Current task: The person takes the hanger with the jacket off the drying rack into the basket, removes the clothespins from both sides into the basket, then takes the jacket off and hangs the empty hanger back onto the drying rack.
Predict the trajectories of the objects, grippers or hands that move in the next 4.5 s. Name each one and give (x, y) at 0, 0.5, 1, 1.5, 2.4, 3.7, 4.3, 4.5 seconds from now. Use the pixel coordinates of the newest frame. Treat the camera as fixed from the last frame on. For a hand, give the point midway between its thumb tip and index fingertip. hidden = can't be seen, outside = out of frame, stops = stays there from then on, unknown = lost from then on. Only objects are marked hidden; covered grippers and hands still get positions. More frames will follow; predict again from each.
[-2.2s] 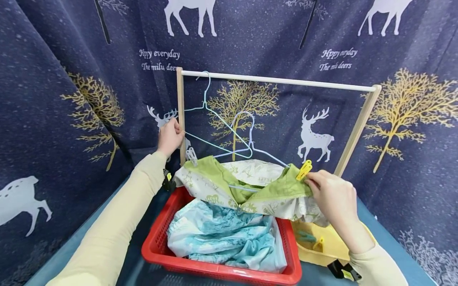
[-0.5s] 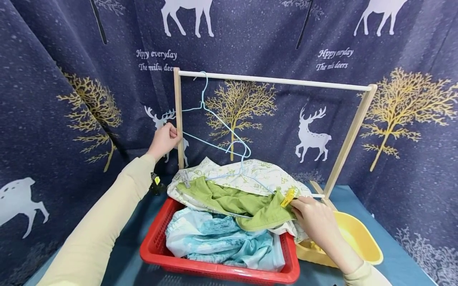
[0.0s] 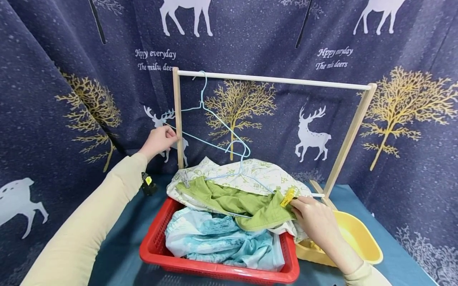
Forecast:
left hand: (174, 138) (177, 153) (180, 162) (180, 167) (181, 184) (178, 191) stops
right hand: (291, 210) (291, 210) (291, 209) (291, 209) (291, 210) (293, 192) stops

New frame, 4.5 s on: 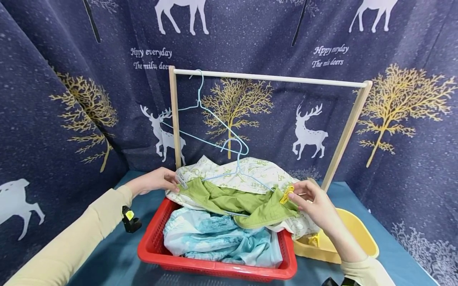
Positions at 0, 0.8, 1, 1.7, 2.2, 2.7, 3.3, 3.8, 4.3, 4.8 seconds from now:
yellow clothespin: (286, 195) (289, 194) (291, 193) (306, 188) (323, 192) (331, 201) (337, 202) (326, 230) stops
right hand: (290, 191) (295, 193) (300, 191) (316, 186) (333, 189) (339, 199) (345, 201) (345, 193) (330, 174) (299, 150)

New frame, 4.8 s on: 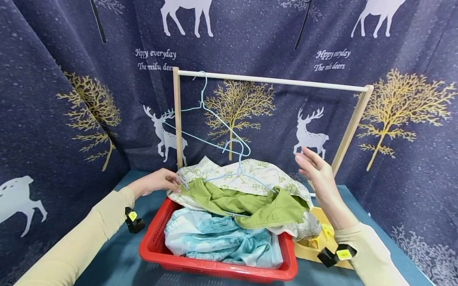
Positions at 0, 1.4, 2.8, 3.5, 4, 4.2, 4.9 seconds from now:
clear clothespin: (182, 182) (182, 182) (182, 180) (184, 183) (186, 184) (186, 183) (187, 173)
right hand: (301, 152) (207, 140) (179, 176) (180, 179) (182, 178) (182, 177) (185, 166)

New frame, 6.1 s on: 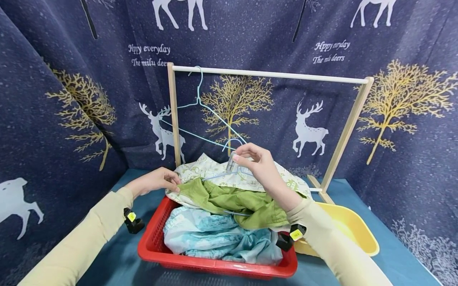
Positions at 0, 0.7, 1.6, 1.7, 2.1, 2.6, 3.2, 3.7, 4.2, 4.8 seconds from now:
clear clothespin: (231, 162) (261, 155) (311, 168) (315, 171) (325, 179) (335, 191) hidden hidden hidden hidden
right hand: (233, 155) (265, 151) (316, 163) (320, 165) (329, 174) (338, 185) (330, 172) (297, 162) (268, 164) (249, 166)

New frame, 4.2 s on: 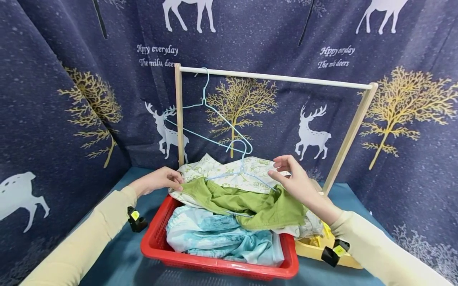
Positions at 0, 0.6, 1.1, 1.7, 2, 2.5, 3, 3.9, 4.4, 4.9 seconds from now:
lavender-blue hanger: (242, 176) (242, 176) (242, 177) (240, 178) (240, 177) (246, 179) (254, 180) (264, 181) (267, 181) (269, 179)
right hand: (272, 166) (253, 167) (246, 173) (243, 178) (244, 178) (250, 180) (260, 180) (271, 181) (273, 180) (275, 179)

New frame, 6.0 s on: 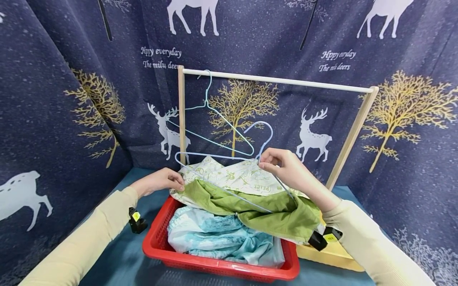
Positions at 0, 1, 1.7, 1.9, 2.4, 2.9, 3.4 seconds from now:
lavender-blue hanger: (252, 167) (257, 124) (285, 102) (289, 102) (306, 100) (313, 106) (307, 111)
right hand: (259, 165) (267, 118) (296, 93) (300, 92) (312, 87) (316, 93) (311, 98)

